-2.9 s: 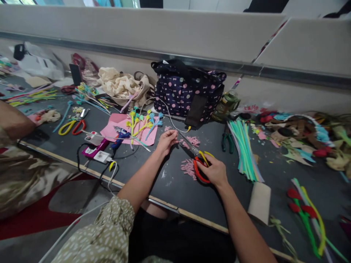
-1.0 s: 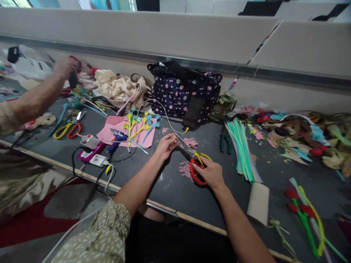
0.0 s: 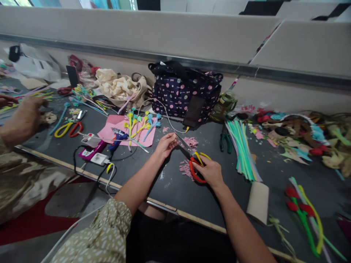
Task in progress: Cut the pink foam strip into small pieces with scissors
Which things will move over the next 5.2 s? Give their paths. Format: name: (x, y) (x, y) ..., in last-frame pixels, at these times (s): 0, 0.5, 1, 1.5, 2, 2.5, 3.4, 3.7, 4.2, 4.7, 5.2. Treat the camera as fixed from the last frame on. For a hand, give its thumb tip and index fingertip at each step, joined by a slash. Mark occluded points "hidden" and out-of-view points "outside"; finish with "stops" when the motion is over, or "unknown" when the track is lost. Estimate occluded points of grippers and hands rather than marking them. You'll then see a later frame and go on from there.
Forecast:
right hand: (193, 161)/(195, 157) (194, 161)/(199, 154) (196, 159)/(201, 153) (195, 161)/(198, 154) (195, 160)/(198, 154) (194, 161)/(198, 154) (194, 161)/(197, 155) (194, 161)/(196, 156) (194, 161)/(196, 155) (194, 161)/(195, 156) (194, 161)/(198, 154)

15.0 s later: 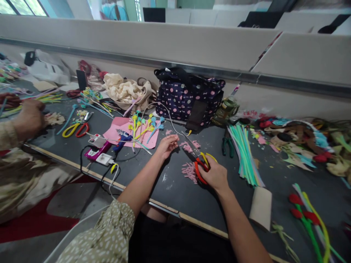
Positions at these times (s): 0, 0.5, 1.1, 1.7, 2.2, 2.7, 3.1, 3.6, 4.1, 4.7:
red and yellow handled scissors: (197, 159) (198, 159) (202, 155) (205, 155) stops
small pink foam strip: (177, 137) (174, 135) (171, 134) hidden hidden hidden hidden hidden hidden hidden
left hand: (178, 137)/(177, 136) (176, 135)/(173, 134) (175, 136)/(173, 135) (188, 157)/(189, 156) (175, 142)/(175, 137) (177, 141)/(176, 135) (181, 143)/(181, 136) (183, 143)/(183, 136) (174, 136)/(172, 129) (166, 135)/(163, 129)
right hand: (198, 163)/(203, 155) (198, 162)/(204, 156) (203, 160)/(208, 156) (205, 159)/(210, 157) (206, 159)/(210, 157) (206, 159)/(210, 157) (205, 159)/(210, 157) (208, 158)/(212, 157) stops

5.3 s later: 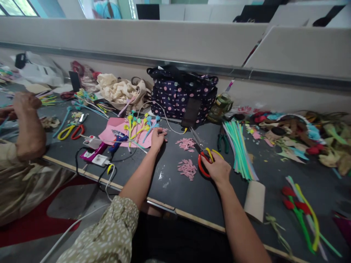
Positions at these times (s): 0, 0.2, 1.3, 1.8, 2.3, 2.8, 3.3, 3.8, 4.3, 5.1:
red and yellow handled scissors: (202, 153) (202, 153) (197, 155) (194, 156) (193, 158) stops
small pink foam strip: (165, 131) (168, 133) (175, 135) (174, 134) (174, 134) stops
left hand: (165, 135)/(162, 129) (172, 138)/(173, 134) (176, 136)/(174, 135) (176, 135)/(175, 135) (176, 135)/(175, 134) (178, 136)/(175, 135) stops
right hand: (203, 156)/(208, 153) (202, 156)/(207, 153) (197, 158)/(202, 153) (195, 159)/(200, 154) (193, 161)/(198, 154) (193, 160)/(198, 154) (193, 161)/(197, 155) stops

